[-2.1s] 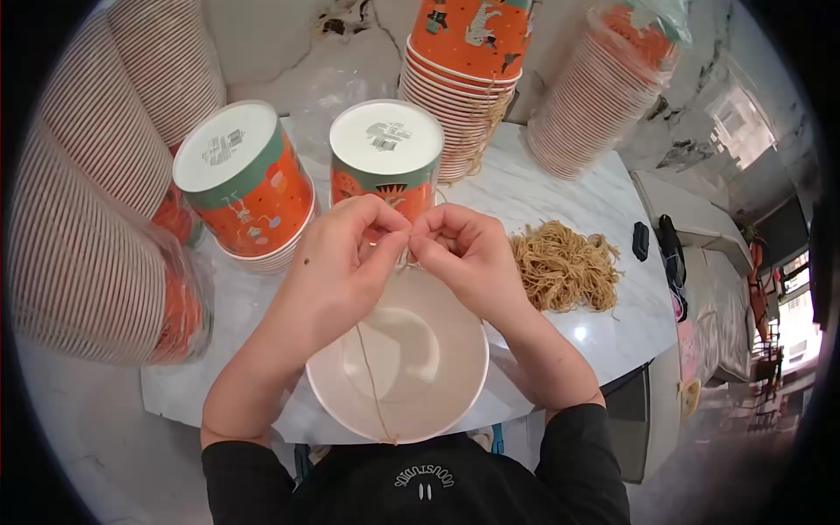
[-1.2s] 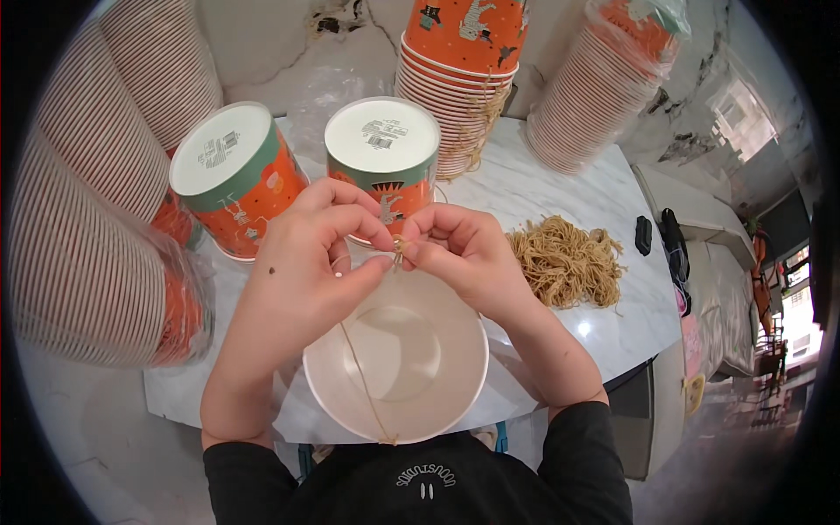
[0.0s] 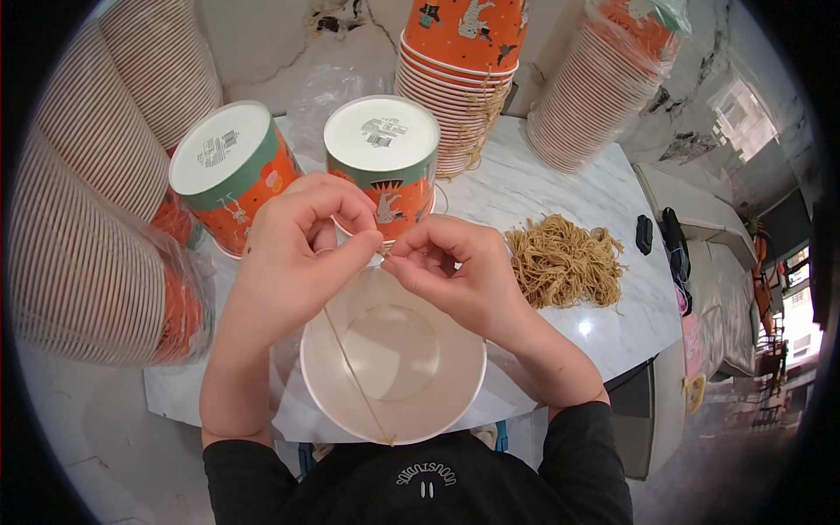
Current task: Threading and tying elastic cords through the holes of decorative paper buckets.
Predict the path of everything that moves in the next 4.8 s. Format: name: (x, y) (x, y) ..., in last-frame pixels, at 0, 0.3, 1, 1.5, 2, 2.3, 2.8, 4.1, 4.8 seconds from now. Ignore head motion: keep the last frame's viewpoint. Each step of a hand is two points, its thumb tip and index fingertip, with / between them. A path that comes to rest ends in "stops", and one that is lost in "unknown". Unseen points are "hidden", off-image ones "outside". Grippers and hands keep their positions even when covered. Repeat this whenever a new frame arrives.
orange and green paper bucket: (392, 354) (390, 352) (390, 353) (390, 349) (387, 359) (399, 370) (419, 318) (384, 145) (384, 145)
orange and green paper bucket: (234, 175) (234, 175) (234, 175) (234, 175) (234, 175) (234, 175) (234, 175) (239, 181) (72, 111)
tan elastic cord: (346, 361) (346, 356) (340, 359) (332, 367) (359, 372) (372, 379) hidden hidden hidden
small white threading tool: hidden hidden hidden (312, 267) (344, 301) (375, 331) (306, 287) hidden (378, 278)
left hand: (371, 241)/(361, 233) (362, 241)/(352, 233) (356, 273)/(352, 262) (348, 274)/(335, 274) (381, 262)/(389, 224) (385, 282)/(370, 251) (392, 395)/(411, 376) (235, 185)/(214, 171) unknown
right hand: (394, 268)/(401, 261) (399, 263)/(406, 259) (400, 279)/(406, 274) (414, 283)/(416, 274) (393, 281)/(392, 251) (406, 284)/(402, 262) (480, 265)/(474, 249) (356, 276)/(358, 254) (385, 276)/(385, 263)

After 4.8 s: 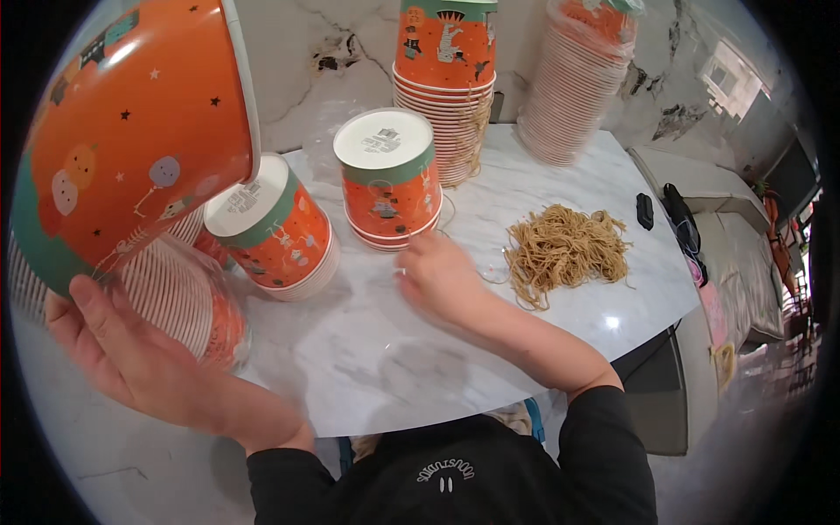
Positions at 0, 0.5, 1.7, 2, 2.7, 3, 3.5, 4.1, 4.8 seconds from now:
orange and green paper bucket: (138, 138) (455, 237) (367, 267) (367, 267) (367, 267) (367, 267) (367, 267) (367, 267) (410, 285)
small white threading tool: (399, 272) hidden (291, 380) hidden hidden hidden hidden hidden (490, 291)
left hand: (86, 279)/(75, 260) (324, 253)/(367, 228) (316, 358)/(313, 345) (456, 371)/(449, 353) (463, 351)/(458, 348) (473, 348)/(459, 354) (482, 357)/(466, 358) (460, 311)/(454, 272) (435, 357)/(463, 281)
right hand: (406, 279)/(405, 267) (461, 256)/(455, 231) (466, 349)/(459, 343) (460, 350)/(459, 343) (472, 342)/(473, 332) (474, 357)/(472, 346) (478, 355)/(482, 340) (492, 330)/(496, 324) (489, 305)/(488, 295)

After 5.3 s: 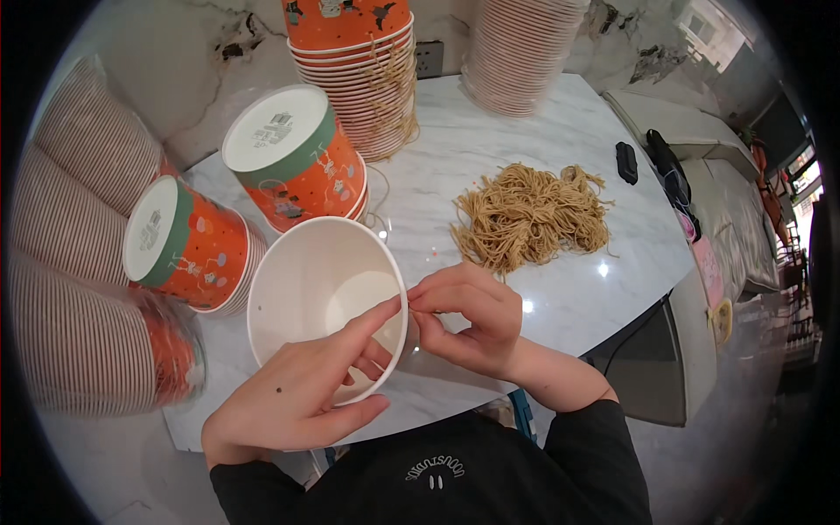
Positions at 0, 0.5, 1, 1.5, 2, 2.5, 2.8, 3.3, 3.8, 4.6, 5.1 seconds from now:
orange and green paper bucket: (328, 308) (322, 341) (312, 351) (298, 341) (316, 274) (308, 327) (297, 339) (328, 325) (296, 362) (352, 384) (381, 388)
tan elastic cord: hidden hidden hidden hidden hidden hidden (399, 344) (364, 308) (292, 303) (354, 259) (354, 264)
left hand: (379, 402)/(393, 304) (381, 355)/(386, 320) (362, 369)/(367, 352) (354, 365)/(347, 321) (355, 340)/(367, 327) (372, 345)/(379, 334) (359, 348)/(356, 341) (308, 321)/(301, 316) (275, 317)/(269, 310) (339, 290)/(339, 280) (356, 290)/(368, 287)
right hand: (421, 315)/(415, 305) (411, 329)/(402, 320) (406, 350)/(394, 342) (398, 333)/(386, 325) (397, 337)/(382, 328) (403, 335)/(398, 329) (396, 353)/(387, 324) (413, 261)/(412, 256) (312, 305)/(311, 287) (359, 234)/(359, 225) (346, 231)/(344, 227)

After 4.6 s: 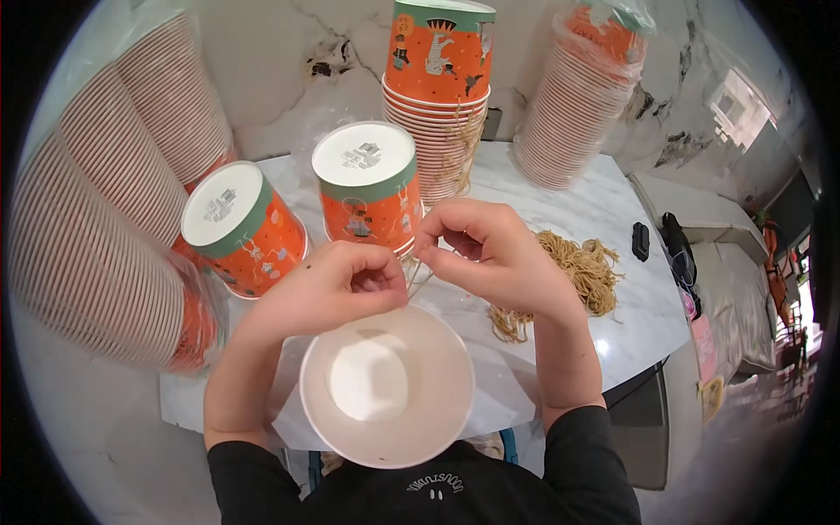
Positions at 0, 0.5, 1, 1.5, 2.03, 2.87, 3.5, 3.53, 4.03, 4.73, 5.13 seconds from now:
orange and green paper bucket: (387, 386) (415, 391) (393, 374) (388, 377) (393, 356) stops
tan elastic cord: (417, 278) (417, 282) (424, 270) (393, 258) (396, 257) (399, 257) (396, 261) (396, 262) (398, 260) (384, 269) (391, 266)
left hand: (395, 303)/(394, 295) (410, 306)/(419, 306) (388, 260)/(396, 278) (381, 264)/(389, 285) (391, 275)/(398, 271) (395, 260)/(388, 240) (394, 264)/(393, 251) (393, 264)/(393, 252) (392, 264)/(394, 257) (383, 247)/(390, 258) (384, 255)/(393, 259)
right hand: (433, 258)/(432, 251) (422, 253)/(420, 250) (451, 275)/(456, 253) (419, 268)/(395, 241) (416, 258)/(409, 248) (413, 252)/(405, 245) (410, 251)/(413, 230) (412, 255)/(413, 234) (414, 269)/(408, 254) (396, 267)/(400, 254) (406, 266)/(403, 254)

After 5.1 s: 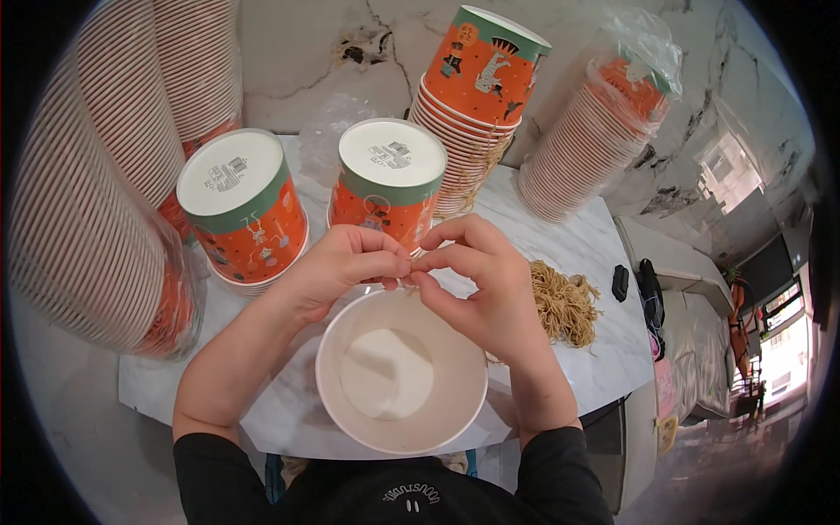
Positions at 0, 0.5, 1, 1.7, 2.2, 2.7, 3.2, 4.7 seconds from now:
left hand: (403, 264)/(409, 268) (404, 260)/(412, 268) (395, 245)/(405, 255) (410, 261)/(414, 256) (396, 271)/(399, 263) (398, 265)/(401, 264) (390, 270)/(395, 271) (392, 260)/(391, 259)
right hand: (427, 278)/(429, 266) (426, 275)/(424, 260) (422, 265)/(425, 255) (420, 267)/(428, 252) (422, 262)/(422, 254) (416, 265)/(420, 250) (410, 275)/(411, 261) (405, 275)/(412, 262)

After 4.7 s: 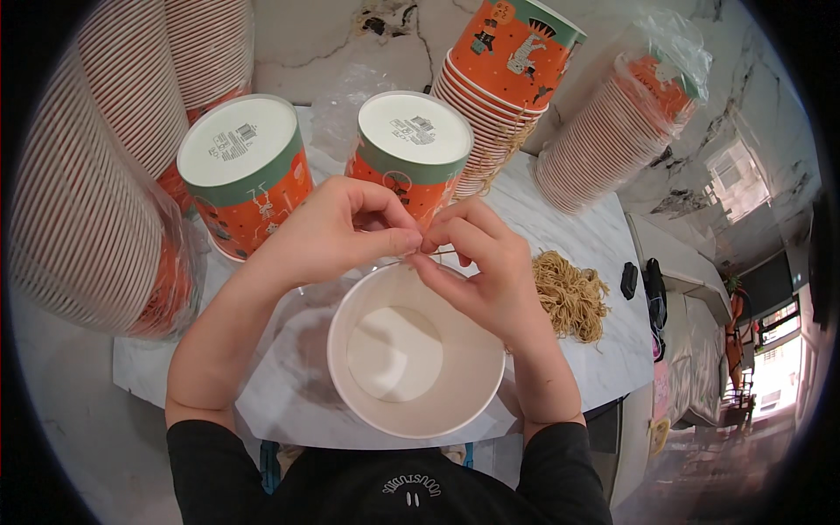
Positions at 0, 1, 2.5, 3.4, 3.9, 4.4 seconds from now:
tan elastic cord: (427, 253) (442, 245) (443, 258) (439, 260) (443, 258) (450, 259)
left hand: (410, 243)/(408, 241) (431, 234)/(440, 225) (425, 266)/(429, 255) (427, 262)/(432, 262) (415, 265)/(425, 263) (431, 259)/(427, 262)
right hand: (423, 260)/(432, 246) (457, 243)/(459, 228) (472, 260)/(466, 247) (459, 273)/(453, 255) (467, 266)/(464, 255) (461, 272)/(464, 256)

